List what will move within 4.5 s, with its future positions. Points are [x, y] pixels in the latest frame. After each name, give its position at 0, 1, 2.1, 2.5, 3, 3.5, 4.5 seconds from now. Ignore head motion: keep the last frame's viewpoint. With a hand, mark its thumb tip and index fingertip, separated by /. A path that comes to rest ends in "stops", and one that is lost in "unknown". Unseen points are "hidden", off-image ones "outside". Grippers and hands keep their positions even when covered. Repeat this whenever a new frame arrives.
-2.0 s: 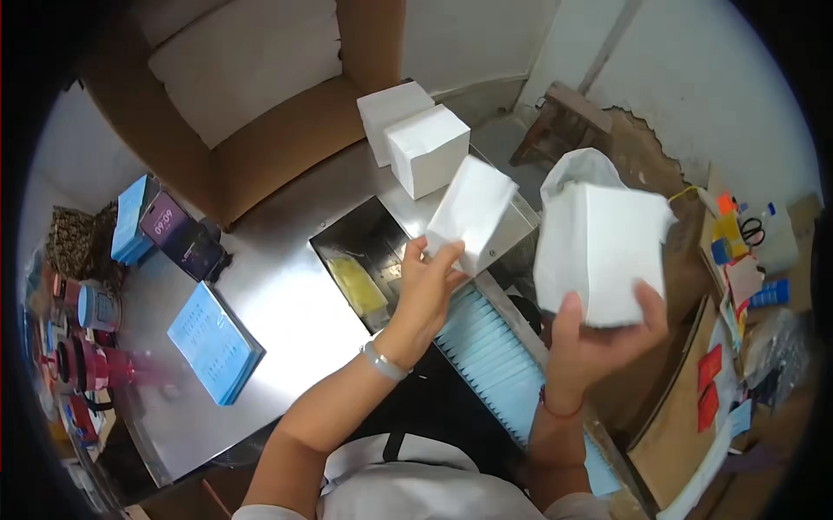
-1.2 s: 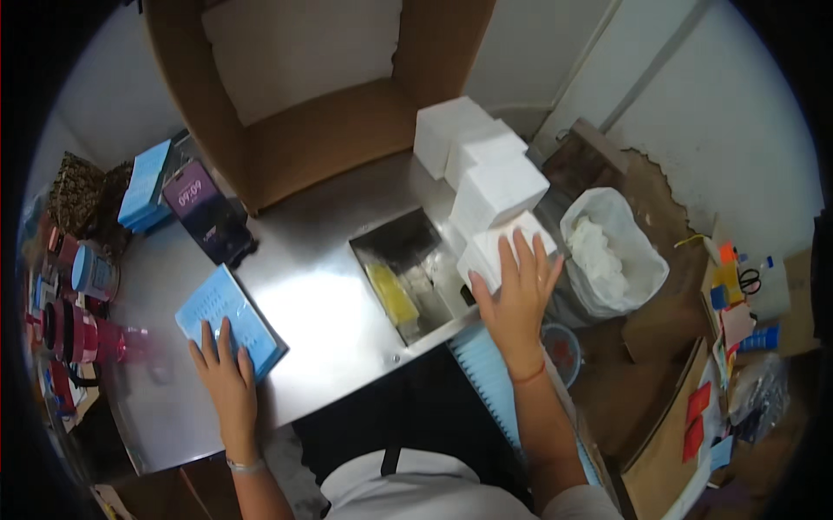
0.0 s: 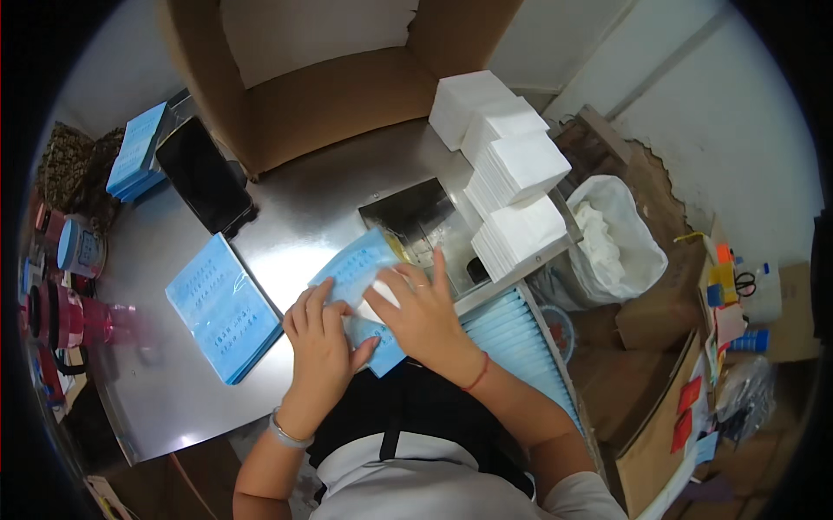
blue printed plastic sleeve: [364, 299] [388, 308] [452, 247] hidden hidden hidden hidden
blue printed plastic sleeve: [223, 307] [223, 307] [224, 292] [370, 299] [381, 297] [390, 297] [453, 247]
folded white tissue: [379, 299] [405, 337] hidden hidden hidden hidden hidden
folded white tissue: [528, 227] [492, 259] hidden hidden hidden hidden hidden
folded white tissue: hidden hidden [525, 226] [419, 319] [379, 291] [410, 329] hidden
left hand: [365, 336]/[349, 311] [390, 353]/[377, 314] [231, 313]/[216, 311] [367, 343]/[367, 305] [371, 336]/[381, 306] [394, 349]/[385, 314] [225, 317]/[202, 305]
right hand: [386, 308]/[371, 288] [495, 278]/[497, 243] [504, 249]/[506, 236] [440, 319]/[422, 294] [503, 252]/[504, 236] [512, 260]/[510, 230] [488, 249]/[493, 235]

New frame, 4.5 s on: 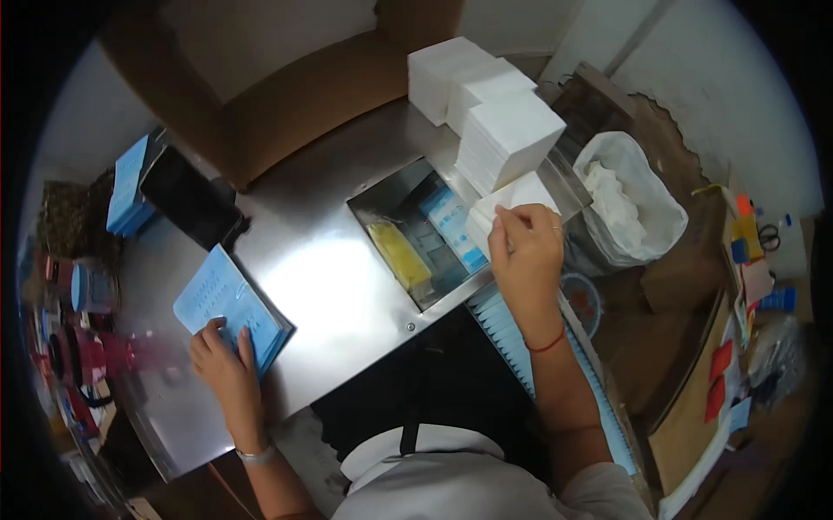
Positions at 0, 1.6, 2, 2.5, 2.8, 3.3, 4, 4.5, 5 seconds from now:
blue printed plastic sleeve: [229, 308] [390, 301] [386, 242] [427, 240] [427, 240] hidden hidden hidden hidden
blue printed plastic sleeve: hidden [227, 320] [227, 320] [227, 306] [292, 281] [396, 290] [369, 284] [389, 299] [392, 295]
folded white tissue: [518, 201] [410, 331] hidden hidden hidden hidden hidden hidden hidden
folded white tissue: hidden hidden [506, 221] [510, 210] [513, 211] [519, 210] [365, 304] [388, 318] [408, 331]
left hand: [235, 326]/[212, 318] [390, 344]/[387, 304] [407, 344]/[412, 290] [241, 325]/[212, 307] [303, 317]/[286, 315] [397, 323]/[382, 304] [381, 333]/[372, 310] [408, 309]/[386, 276] [391, 326]/[371, 303]
right hand: [491, 225]/[495, 209] [460, 293]/[439, 261] [403, 266]/[398, 259] [489, 233]/[497, 214] [503, 230]/[502, 215] [504, 233]/[503, 218] [402, 290]/[394, 276] [504, 236]/[502, 220] [512, 228]/[512, 207]

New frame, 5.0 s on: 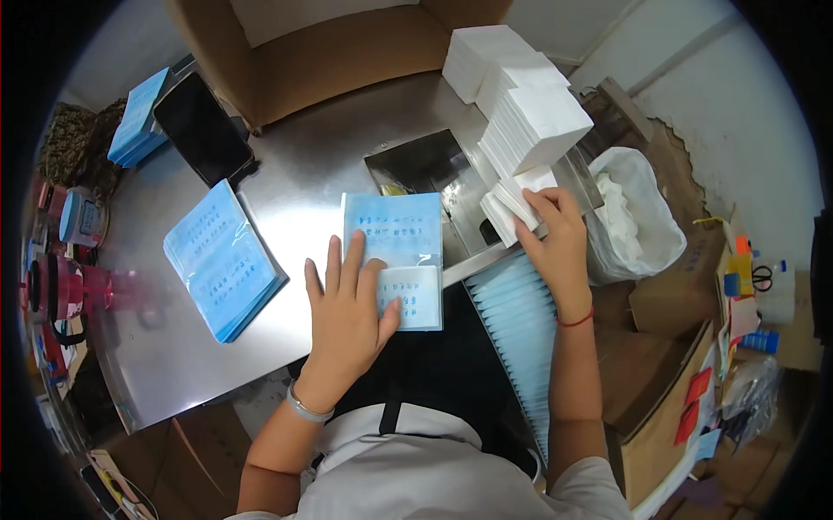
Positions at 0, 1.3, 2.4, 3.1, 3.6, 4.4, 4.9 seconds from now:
tall stack of white tissues: [535, 129] [535, 129] [535, 129] [535, 129] [535, 129] [528, 159] [539, 152]
blue printed plastic sleeve: [393, 261] [437, 213] hidden hidden hidden hidden hidden
blue printed plastic sleeve: [221, 260] [221, 245] [382, 247] [409, 242] [461, 204] hidden hidden
blue printed plastic sleeve: hidden hidden [222, 256] [222, 256] [221, 252] [322, 251] [389, 233]
folded white tissue: hidden hidden [520, 197] [415, 223] hidden hidden hidden
folded white tissue: hidden hidden hidden hidden hidden [551, 122] [387, 296]
left hand: [387, 293]/[370, 266] [248, 266]/[218, 247] [383, 283]/[367, 247] [394, 286]/[423, 227] [244, 319]/[227, 259] [328, 275]/[308, 264] [370, 298]/[368, 263]
right hand: [522, 213]/[525, 194] [482, 205]/[486, 192] [500, 215]/[503, 200] [409, 246]/[405, 232] [514, 217]/[522, 200] [546, 134]/[542, 126] [426, 287]/[403, 262]

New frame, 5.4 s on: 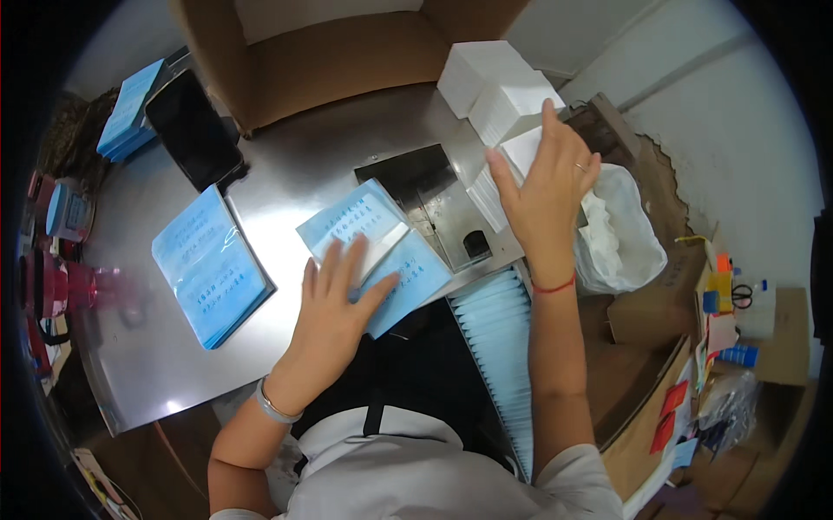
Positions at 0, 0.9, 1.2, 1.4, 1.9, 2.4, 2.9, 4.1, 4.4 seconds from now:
tall stack of white tissues: [510, 178] [512, 211] stops
blue printed plastic sleeve: [374, 256] [383, 269] [394, 218] [408, 231] [408, 231] hidden hidden hidden hidden
blue printed plastic sleeve: [211, 265] [211, 265] [211, 265] [209, 259] [384, 278] [368, 268] [382, 254] [452, 237] hidden
blue printed plastic sleeve: hidden hidden hidden hidden [209, 271] [209, 271] [209, 271] [381, 274] [362, 272]
folded white tissue: [530, 152] [372, 327] hidden hidden hidden hidden hidden hidden hidden
folded white tissue: hidden hidden [528, 173] [528, 173] [542, 184] [369, 263] hidden hidden hidden
folded white tissue: hidden hidden hidden hidden hidden hidden hidden [533, 190] [365, 277]
left hand: [357, 311]/[369, 276] [353, 314]/[357, 269] [415, 346]/[430, 310] [237, 279]/[210, 265] [382, 315]/[376, 289] [361, 314]/[363, 294] [379, 297]/[356, 257] [383, 314]/[372, 289] [342, 311]/[336, 276]
right hand: [505, 154]/[543, 121] [411, 307]/[396, 284] [401, 240]/[404, 239] [469, 197]/[474, 188] [523, 218]/[520, 190] [436, 262]/[427, 237] [529, 209]/[527, 181] [538, 210]/[535, 184] [371, 298]/[353, 279]

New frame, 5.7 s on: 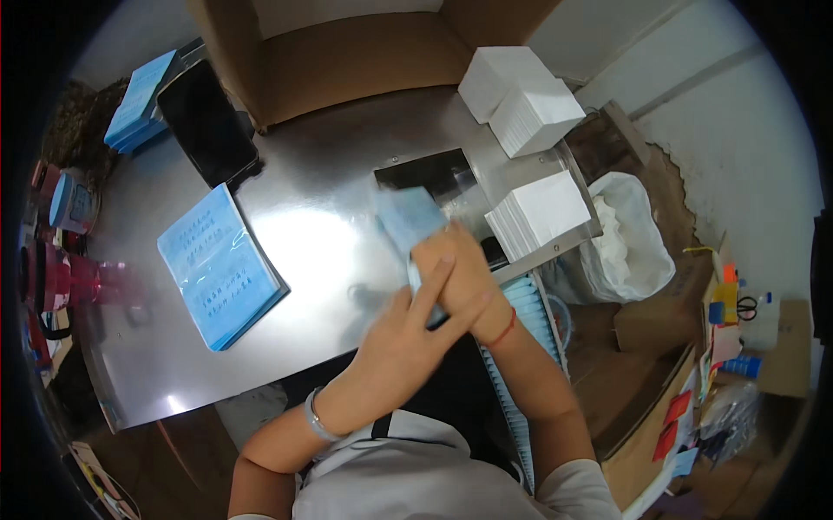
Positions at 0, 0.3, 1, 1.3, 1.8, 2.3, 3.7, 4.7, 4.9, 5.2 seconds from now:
blue printed plastic sleeve: [415, 234] [472, 212] hidden hidden hidden hidden hidden hidden hidden hidden
blue printed plastic sleeve: [220, 265] [219, 259] [346, 277] [395, 264] [388, 272] [411, 270] [483, 255] hidden hidden hidden
blue printed plastic sleeve: hidden hidden [222, 262] [222, 262] [222, 262] [222, 262] [227, 254] [368, 266] [381, 273] [386, 273]
folded white tissue: [552, 205] [556, 204] [550, 202] [402, 325] [386, 263] hidden hidden hidden hidden hidden
folded white tissue: hidden hidden hidden hidden hidden hidden [547, 208] [377, 289] [389, 265] [401, 280]
left hand: [428, 331]/[465, 288] [296, 305]/[268, 251] [361, 305]/[338, 284] [378, 323]/[382, 279] [378, 319]/[379, 291] [402, 316]/[384, 279] [232, 271]/[211, 265] [385, 324]/[385, 302] [380, 314]/[376, 276] [412, 304]/[395, 273]
right hand: [423, 254]/[421, 247] [516, 227]/[525, 206] [547, 221]/[548, 200] [429, 324]/[417, 296] [527, 224]/[539, 199] [545, 227]/[545, 200] [531, 231]/[534, 213] [398, 294]/[383, 278] [521, 230]/[526, 209] [527, 224]/[529, 210]

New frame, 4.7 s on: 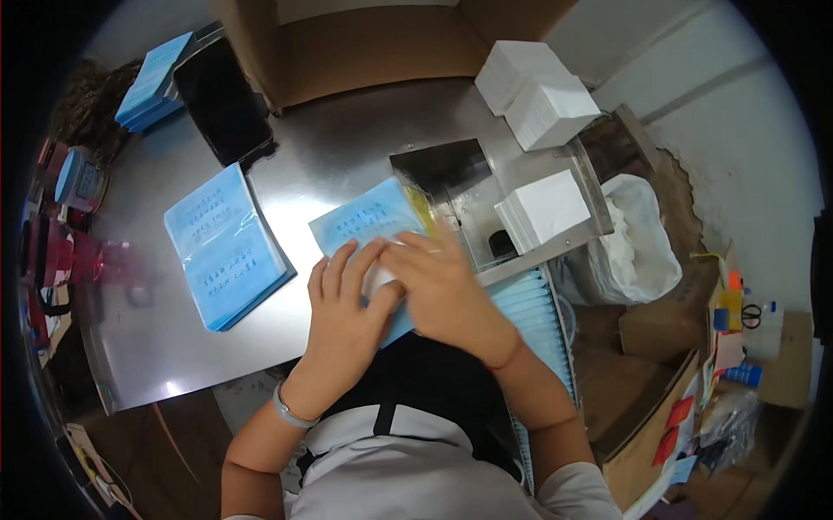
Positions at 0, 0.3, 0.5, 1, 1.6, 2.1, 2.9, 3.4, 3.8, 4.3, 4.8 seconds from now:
blue printed plastic sleeve: [372, 252] [385, 261] [390, 261] [412, 262] [444, 223] [444, 223] hidden hidden hidden hidden hidden
blue printed plastic sleeve: [226, 246] [226, 246] [226, 246] [226, 246] [226, 246] [223, 230] [389, 259] [411, 256] [418, 256] [471, 206] hidden
blue printed plastic sleeve: hidden hidden hidden hidden hidden hidden [227, 242] [227, 242] [227, 242] [214, 231] [392, 265]
folded white tissue: [381, 276] [393, 254] [405, 269] [431, 301] hidden hidden hidden hidden hidden hidden hidden
folded white tissue: hidden hidden hidden hidden [546, 204] [549, 199] [395, 255] hidden hidden hidden hidden
folded white tissue: hidden hidden hidden hidden hidden hidden [544, 205] [540, 203] [432, 252] hidden hidden
folded white tissue: hidden hidden hidden hidden hidden hidden hidden hidden [535, 209] [533, 202] [480, 252]
left hand: [387, 313]/[389, 290] [382, 304]/[380, 264] [416, 294]/[399, 261] [398, 312]/[394, 273] [324, 293]/[306, 251] [225, 264]/[209, 253] [381, 305]/[385, 277] [405, 299]/[382, 258] [397, 298]/[423, 249] [218, 267]/[200, 254] [391, 311]/[393, 266]
right hand: [402, 282]/[388, 265] [527, 221]/[532, 201] [533, 216]/[536, 202] [552, 225]/[556, 191] [484, 215]/[488, 206] [533, 216]/[533, 203] [467, 244]/[464, 221] [530, 225]/[531, 200] [422, 271]/[413, 254] [508, 213]/[520, 197] [487, 270]/[479, 241]

